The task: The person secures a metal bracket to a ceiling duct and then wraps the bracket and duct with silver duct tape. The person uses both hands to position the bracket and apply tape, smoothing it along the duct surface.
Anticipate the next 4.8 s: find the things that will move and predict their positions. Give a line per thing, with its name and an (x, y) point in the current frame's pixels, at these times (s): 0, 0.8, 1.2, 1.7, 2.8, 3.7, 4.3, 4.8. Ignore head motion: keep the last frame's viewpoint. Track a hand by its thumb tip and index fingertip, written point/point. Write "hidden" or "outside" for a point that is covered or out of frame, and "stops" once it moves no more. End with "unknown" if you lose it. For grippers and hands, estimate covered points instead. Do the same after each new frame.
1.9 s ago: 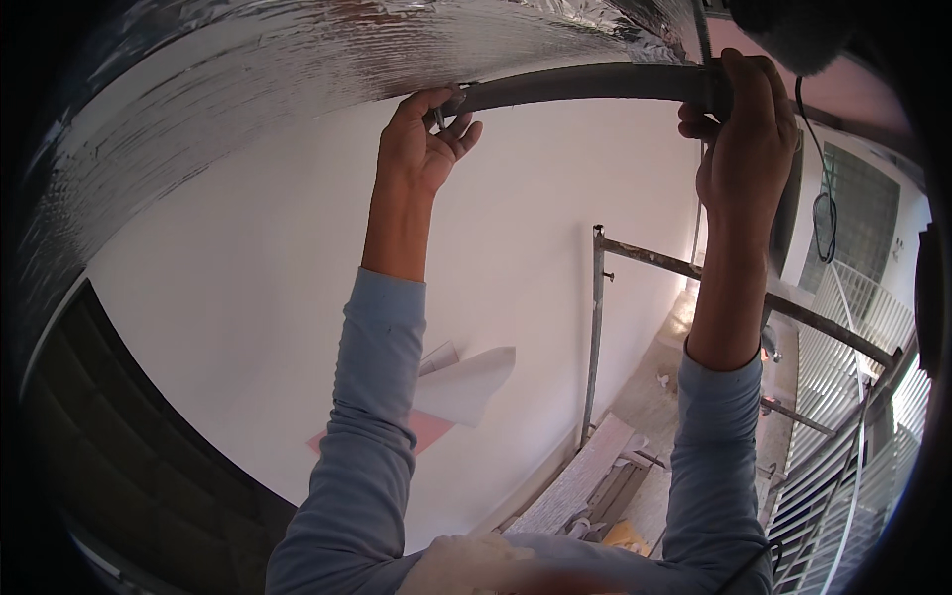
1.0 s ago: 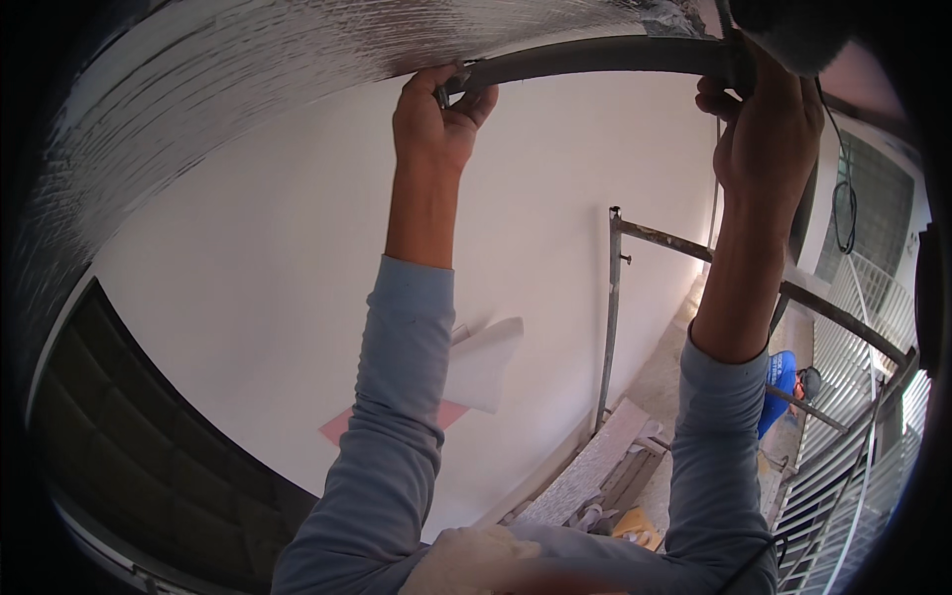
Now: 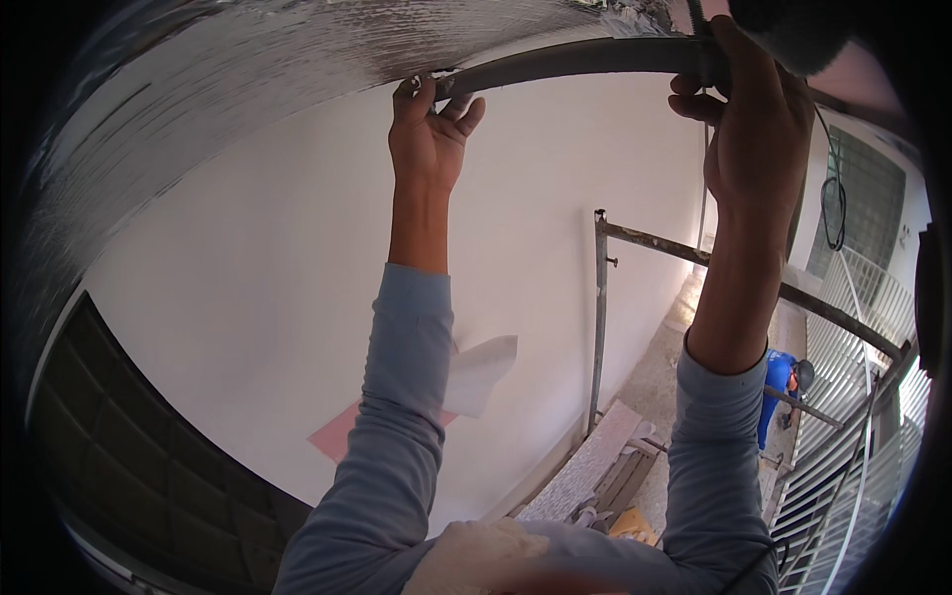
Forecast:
dark gray metal angle bracket: (574, 58) (559, 76) (560, 72) (571, 76) (562, 75) (559, 84) stops
left hand: (427, 84)/(429, 74) (413, 95)/(404, 88) (570, 112)/(542, 67) (620, 89)/(599, 55) (629, 103)/(602, 61) (635, 115)/(612, 61) (636, 115)/(620, 61) (447, 107)/(419, 112)
right hand: (729, 34)/(708, 27) (711, 45)/(697, 62) (701, 45)/(691, 62) (633, 54)/(674, 53) (662, 62)/(668, 46) (668, 139)/(678, 88) (683, 152)/(687, 96) (701, 130)/(727, 122)

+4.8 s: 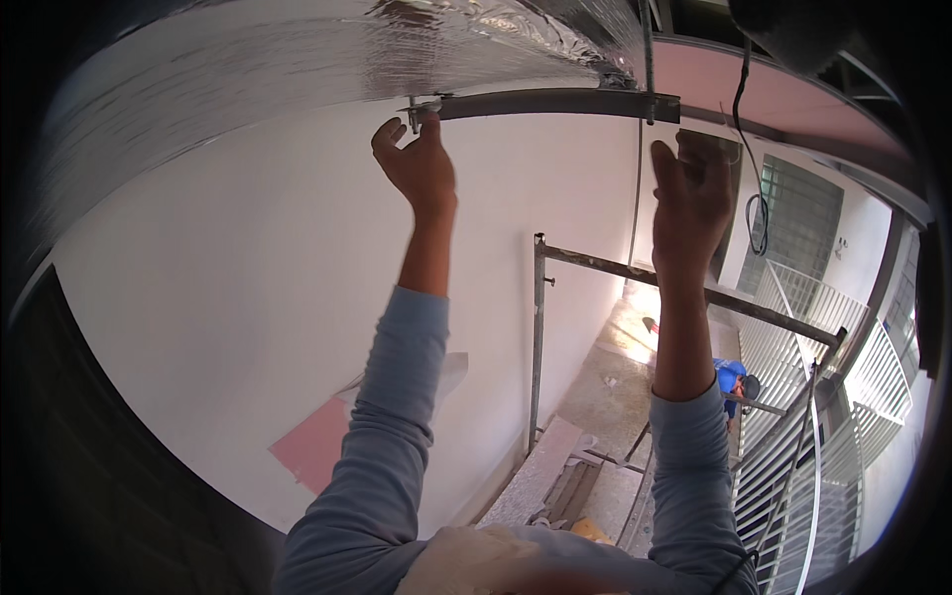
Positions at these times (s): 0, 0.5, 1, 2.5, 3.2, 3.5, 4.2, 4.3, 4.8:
left hand: (428, 115)/(399, 118) (406, 116)/(408, 116) (410, 112)/(412, 111) (403, 114)/(407, 115) stops
right hand: (657, 146)/(678, 141) (654, 111)/(658, 101) (658, 104)/(655, 98) (650, 96)/(656, 100) (651, 103)/(650, 106) stops

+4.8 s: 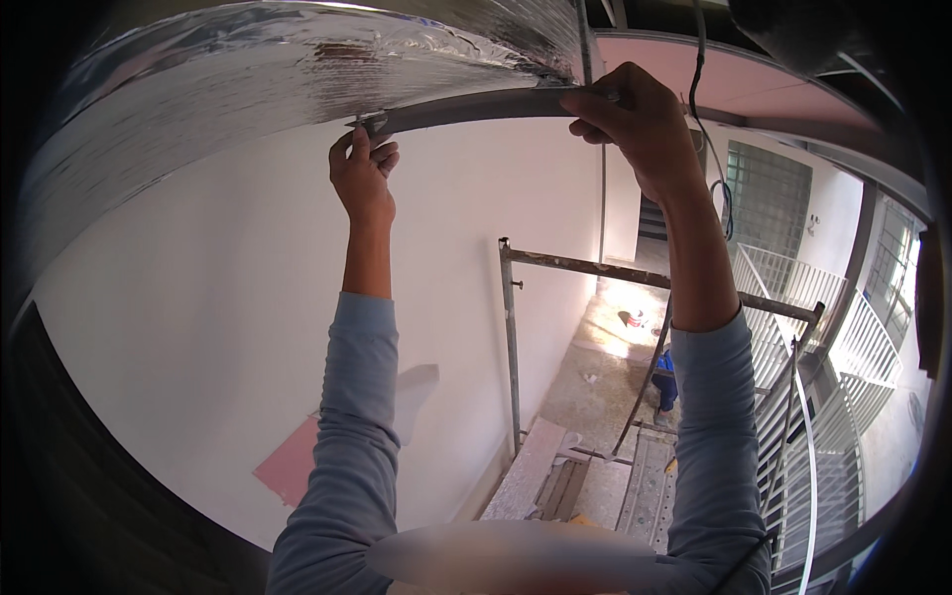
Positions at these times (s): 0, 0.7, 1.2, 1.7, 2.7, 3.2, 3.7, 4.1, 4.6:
left hand: (350, 132)/(361, 131) (346, 130)/(356, 130) (354, 131)/(360, 133) (353, 132)/(361, 134) (347, 120)/(362, 124) (357, 150)/(346, 143) (529, 115)/(524, 96) (528, 110)/(528, 96) (520, 107)/(523, 98)
right hand: (584, 97)/(588, 102) (573, 99)/(576, 104) (580, 96)/(581, 104) (578, 94)/(582, 103) (601, 86)/(587, 95) (600, 99)/(616, 76) (581, 126)/(588, 87) (560, 106)/(568, 88) (568, 142)/(567, 134)

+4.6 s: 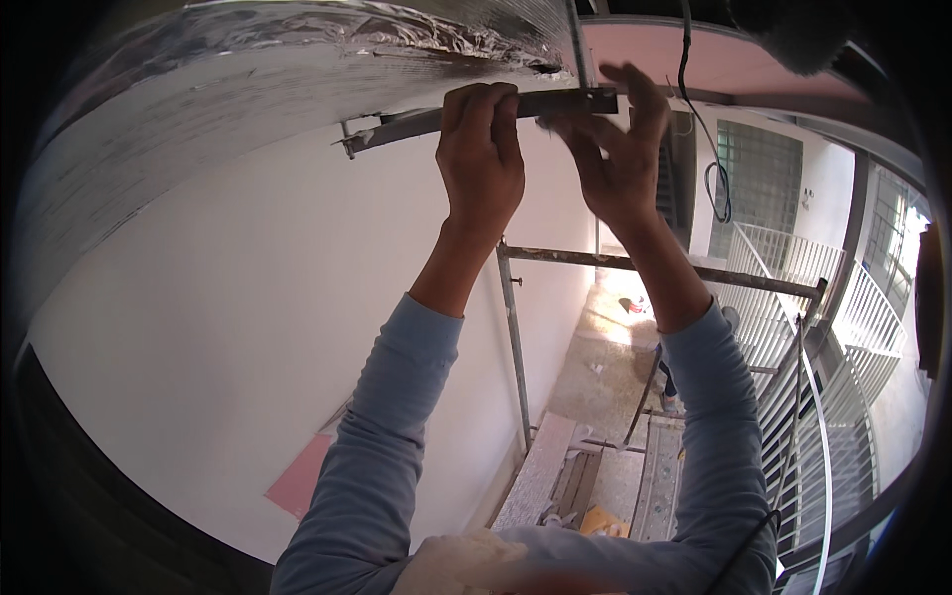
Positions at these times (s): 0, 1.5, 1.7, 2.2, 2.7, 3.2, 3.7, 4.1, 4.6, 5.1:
roll of silver foil tape: hidden hidden hidden hidden hidden hidden (663, 582) (663, 582) (662, 585) (616, 508)
left hand: (507, 101)/(510, 92) (351, 138)/(346, 132) (352, 140)/(347, 135) (356, 155)/(345, 137) (361, 163)/(342, 137) (363, 285)/(342, 267) (408, 579)/(404, 572) (475, 540)/(470, 534) (444, 569)/(439, 563) (562, 522)/(560, 509)
right hand: (561, 135)/(560, 126) (524, 415)/(527, 413) (491, 314)/(506, 319) (380, 121)/(401, 144) (526, 94)/(520, 91) (504, 306)/(508, 301) (611, 573)/(610, 574) outside/(623, 594) outside (617, 520)/(613, 516)

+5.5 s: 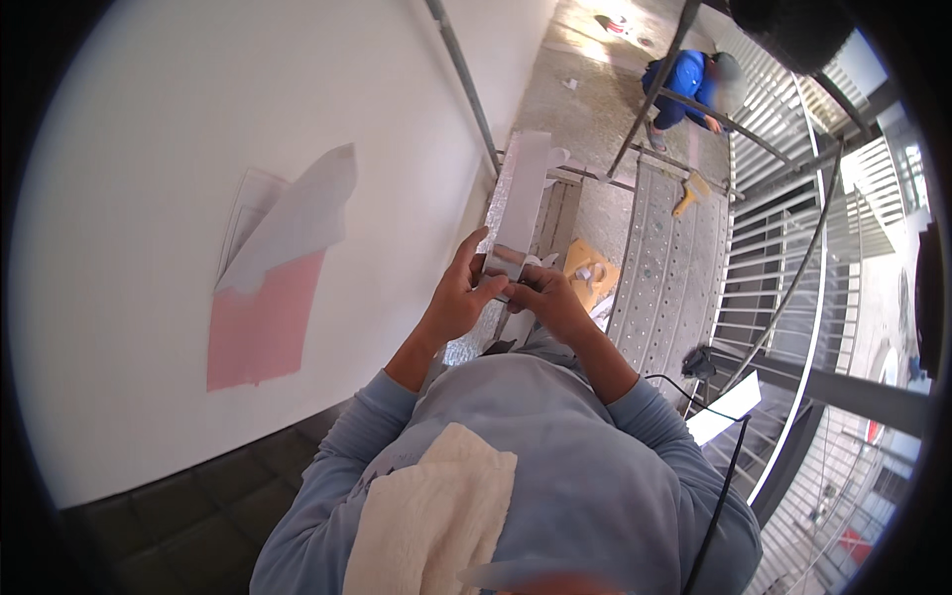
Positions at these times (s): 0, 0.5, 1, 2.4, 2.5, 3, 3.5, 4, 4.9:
roll of silver foil tape: (503, 272) (470, 312) (457, 329) (383, 196) (390, 190) (411, 289) (416, 332) (430, 316) (447, 349)
left hand: (504, 281)/(488, 231) (463, 321)/(465, 275) (454, 329)/(456, 289) (299, 162)/(323, 113) (296, 159)/(319, 105) (351, 268)/(343, 179) (352, 294)/(373, 230) (404, 333)/(380, 247) (445, 364)/(431, 315)
right hand: (508, 288)/(506, 286) (485, 278)/(498, 285) (481, 291)/(499, 304) (412, 294)/(424, 112) (411, 286)/(430, 96) (447, 334)/(433, 190) (461, 375)/(434, 244) (468, 344)/(460, 229) (453, 310)/(458, 303)

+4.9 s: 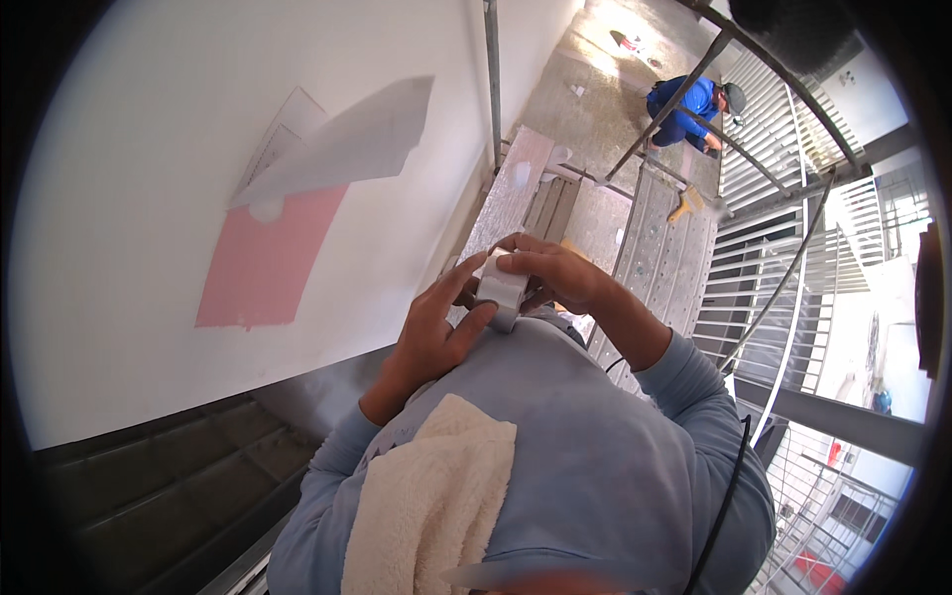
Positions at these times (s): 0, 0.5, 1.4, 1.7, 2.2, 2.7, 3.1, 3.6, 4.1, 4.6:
left hand: (491, 308)/(483, 257) (487, 305)/(481, 271) (482, 295)/(470, 288) (477, 299)/(467, 290) (483, 299)/(480, 282) (481, 289)/(478, 278) (485, 285)/(478, 274) (472, 270)/(467, 263) (465, 264)/(465, 261) (463, 260)/(462, 256)
right hand: (502, 256)/(495, 257) (498, 258)/(494, 258) (492, 265)/(489, 267) (493, 261)/(490, 269) (489, 258)/(484, 270) (487, 253)/(483, 267) (488, 248)/(483, 267) (514, 257)/(493, 245) (501, 275)/(493, 238) (496, 272)/(495, 248)

